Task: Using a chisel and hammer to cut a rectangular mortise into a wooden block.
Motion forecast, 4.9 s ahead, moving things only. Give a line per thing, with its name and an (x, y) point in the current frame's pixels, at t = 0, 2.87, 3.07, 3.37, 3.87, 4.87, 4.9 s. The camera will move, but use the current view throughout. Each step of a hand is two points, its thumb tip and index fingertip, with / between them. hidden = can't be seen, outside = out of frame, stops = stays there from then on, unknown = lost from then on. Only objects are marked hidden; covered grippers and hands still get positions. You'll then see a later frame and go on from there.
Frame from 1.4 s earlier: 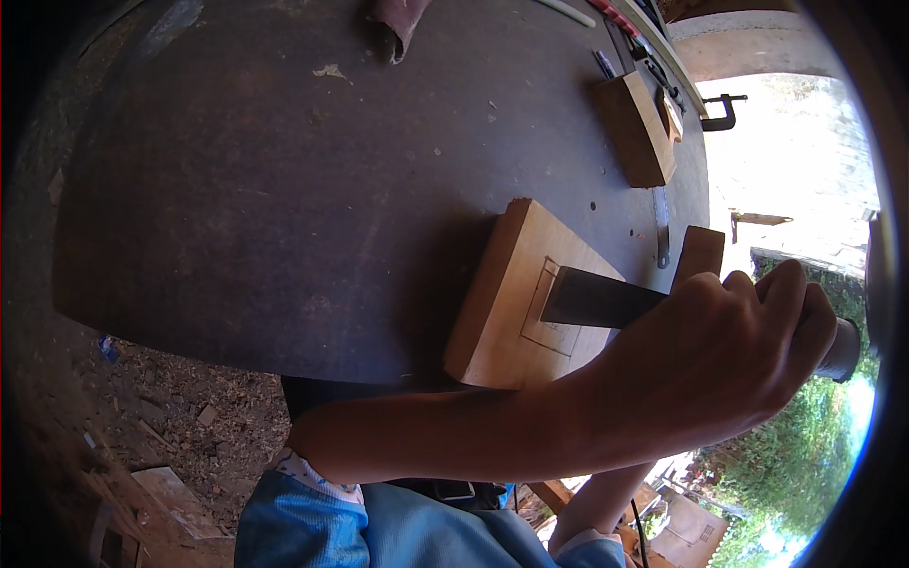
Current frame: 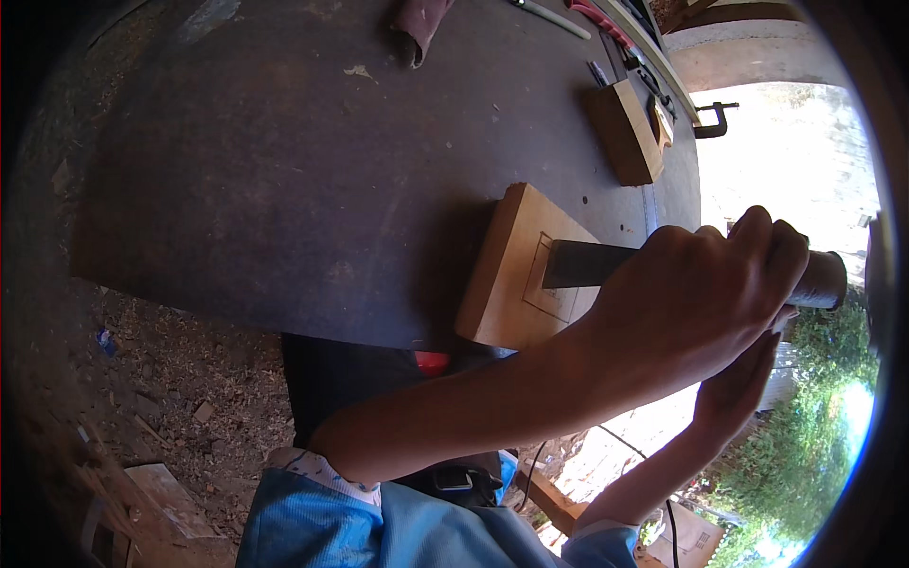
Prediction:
wide chisel with round handle: (668, 270) (698, 212) (707, 215) (681, 248) (572, 365) (652, 327) (652, 319)
notched wooden stick mallet: hidden (869, 321) (849, 253) (840, 285) (812, 304) (823, 345) (825, 343)
left hand: (767, 306)/(759, 244) (793, 260)/(757, 177) (794, 266)/(759, 180) (764, 303)/(747, 224) (636, 373)/(644, 345) (717, 452)/(707, 359) (724, 448)/(714, 352)
right hand: (767, 339)/(762, 305) (847, 307)/(859, 272) (834, 340)/(846, 313) (811, 340)/(823, 311) (780, 341)/(791, 314) (798, 387)/(820, 363) (800, 384)/(821, 359)

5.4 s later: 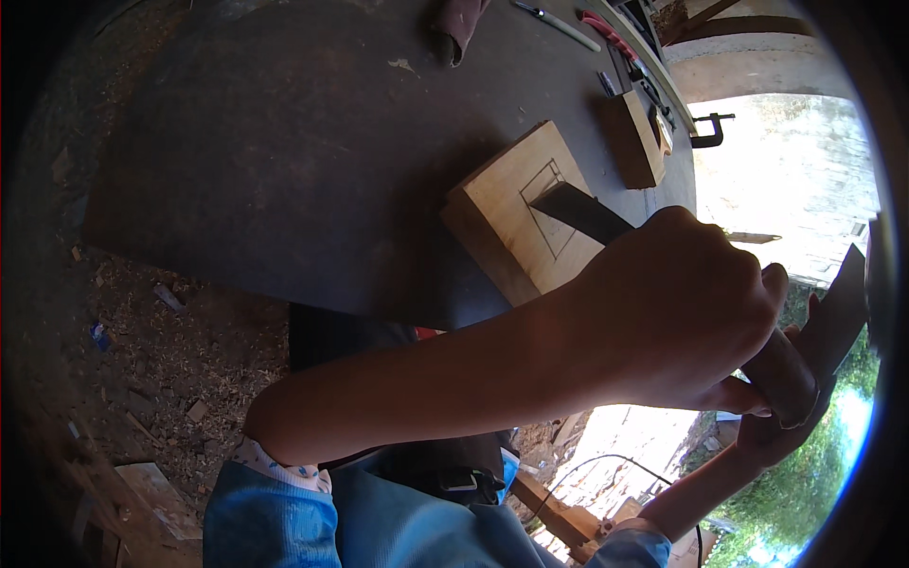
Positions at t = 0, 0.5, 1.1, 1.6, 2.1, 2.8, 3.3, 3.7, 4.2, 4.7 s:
wide chisel with round handle: (675, 273) (682, 269) (689, 266) (695, 259) (697, 254) (700, 256) (699, 257) (698, 255) (689, 251) (702, 241)
notched wooden stick mallet: (829, 334) (834, 331) (848, 344) (853, 343) (854, 352) (863, 377) (866, 373) (868, 362) (863, 341) (861, 366)
left hand: (733, 402)/(718, 307) (754, 387)/(741, 292) (785, 360)/(757, 274) (806, 343)/(772, 257) (794, 342)/(765, 258) (788, 349)/(757, 273) (789, 352)/(759, 274) (788, 342)/(750, 264) (790, 351)/(752, 262) (800, 358)/(759, 256)
right hand: (811, 382)/(820, 355) (806, 392)/(812, 369) (831, 421)/(825, 383) (836, 408)/(828, 371) (839, 412)/(831, 361) (851, 428)/(841, 380) unknown

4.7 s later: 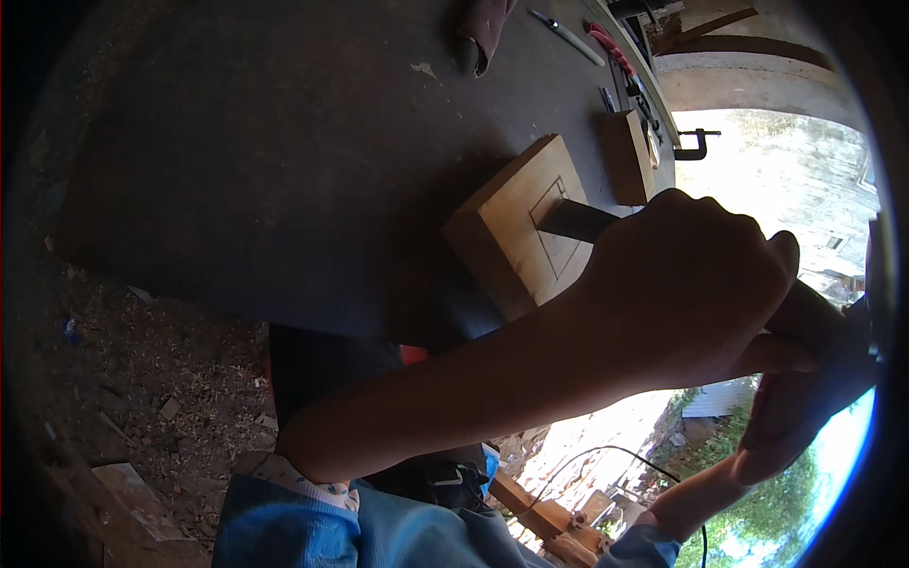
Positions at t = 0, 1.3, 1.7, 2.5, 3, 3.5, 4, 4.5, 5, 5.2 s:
wide chisel with round handle: (689, 263) (504, 196) (524, 268) (660, 322) (658, 334) (660, 332) (670, 318) (682, 300) (688, 285) (690, 283)
notched wooden stick mallet: (831, 376) (665, 374) (638, 383) (635, 389) hidden hidden hidden (676, 393) (707, 389) (716, 394)
square wooden block with marked rectangle: (523, 224) (507, 193) (511, 298) (549, 308) stops
left hand: (773, 373)/(740, 279) (547, 273)/(489, 132) (486, 366)/(557, 212) (707, 393)/(713, 341) (722, 402)/(726, 348) (737, 398)/(736, 335) (742, 380)/(740, 325) (745, 358)/(743, 295) (757, 336)/(739, 285) (758, 335)/(738, 281)
right hand: (824, 383)/(845, 364) (650, 388)/(656, 363) (647, 405)/(631, 372) (643, 389)/(637, 371) unknown

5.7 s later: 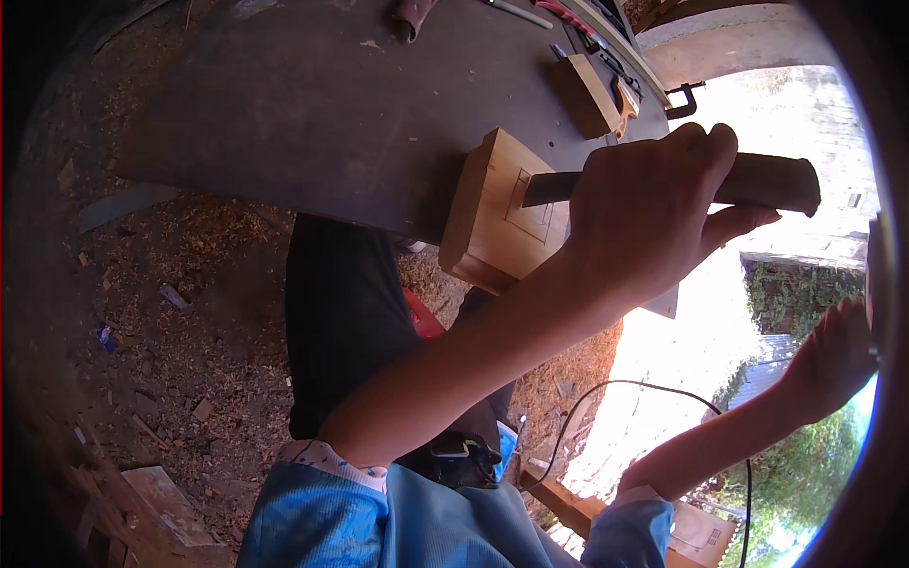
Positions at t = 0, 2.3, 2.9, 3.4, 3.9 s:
wide chisel with round handle: (668, 180) (675, 157) (621, 228) (611, 276) (615, 282)
notched wooden stick mallet: (875, 298) (846, 297) (774, 303) (721, 340) (723, 343)
left hand: (758, 222)/(707, 166) (758, 202)/(708, 145) (685, 298)/(656, 242) (662, 368)/(657, 306) (680, 382)/(662, 300)
right hand: (871, 353)/(874, 307) (836, 258)/(847, 225) (756, 316)/(783, 259) (707, 361)/(711, 351) (719, 384)/(709, 361)

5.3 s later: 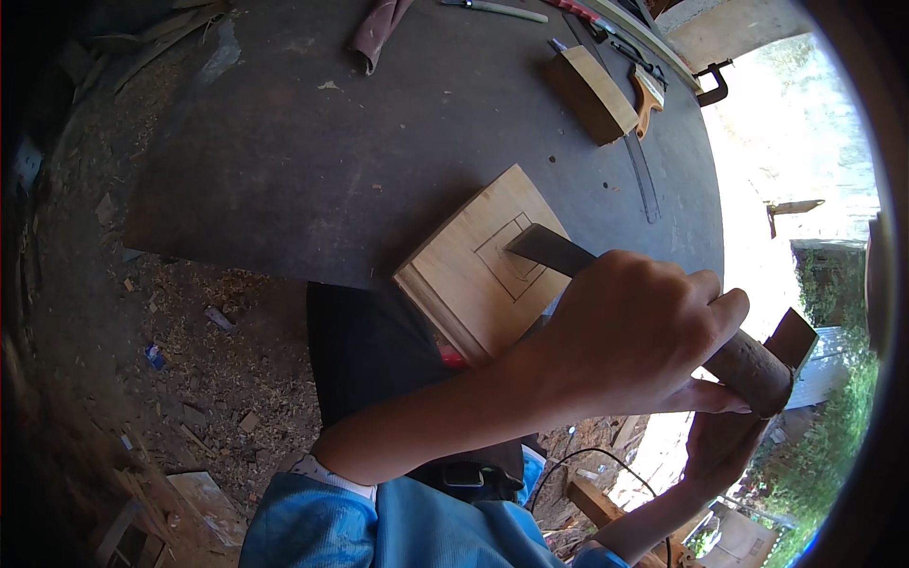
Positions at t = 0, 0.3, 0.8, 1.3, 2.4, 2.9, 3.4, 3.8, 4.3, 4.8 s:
wide chisel with round handle: (646, 298) (650, 293) (654, 313) (665, 308) (665, 305) (665, 292) (659, 275) (638, 354) (398, 339) (383, 260)
notched wooden stick mallet: (774, 362) (801, 397) (815, 401) (837, 438) (829, 399) (829, 436) (806, 464) (752, 385) (676, 369) (642, 382)
square wooden block with marked rectangle: (489, 261) (489, 261) (489, 261) (489, 261) (489, 261) (489, 261) (489, 261) (489, 261) (498, 221) (476, 231)
left hand: (717, 412)/(702, 321) (720, 399)/(696, 320) (743, 402)/(712, 331) (756, 395)/(729, 326) (753, 401)/(731, 323) (746, 409)/(723, 320) (739, 400)/(704, 304) (694, 416)/(686, 376) (448, 332)/(451, 256) (404, 288)/(457, 159)
right hand: (762, 423)/(760, 388) (780, 436)/(784, 407) (790, 433)/(793, 415) (782, 436)/(827, 441) (795, 436)/(837, 438) (793, 428)/(827, 423) (791, 460)/(819, 413) (721, 411)/(738, 385) (683, 394)/(668, 356) (636, 412)/(634, 365)

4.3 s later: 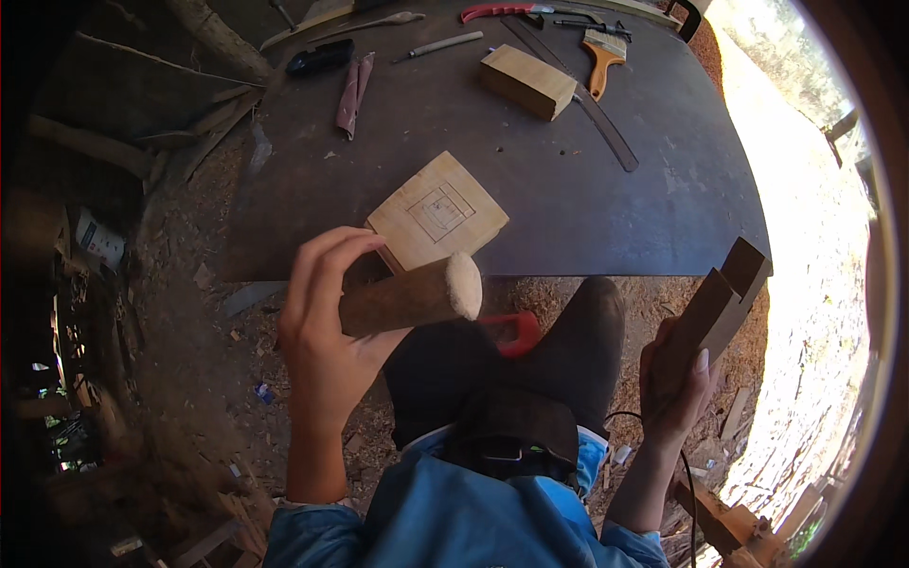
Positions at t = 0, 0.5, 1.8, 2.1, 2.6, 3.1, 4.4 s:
wide chisel with round handle: (376, 307) (368, 260) (415, 246) (545, 272) (612, 188) (579, 212) (576, 232)
notched wooden stick mallet: (706, 324) (672, 344) (661, 399) (680, 407) (717, 403) (736, 335) (771, 321)
square wooden block with marked rectangle: (438, 216) (436, 228) (467, 240) (458, 233) stops
left hand: (427, 304)/(391, 246) (394, 278)/(398, 184) (457, 274)/(448, 182) (623, 312)/(583, 236) (681, 206)/(662, 158) (646, 218)/(637, 173) (630, 232)/(625, 208)
right hand: (712, 349)/(701, 312) (663, 376)/(667, 329) (652, 442)/(657, 380) (673, 437)/(673, 398) (709, 440)/(707, 393) (726, 366)/(724, 330) (732, 344)/(754, 321)

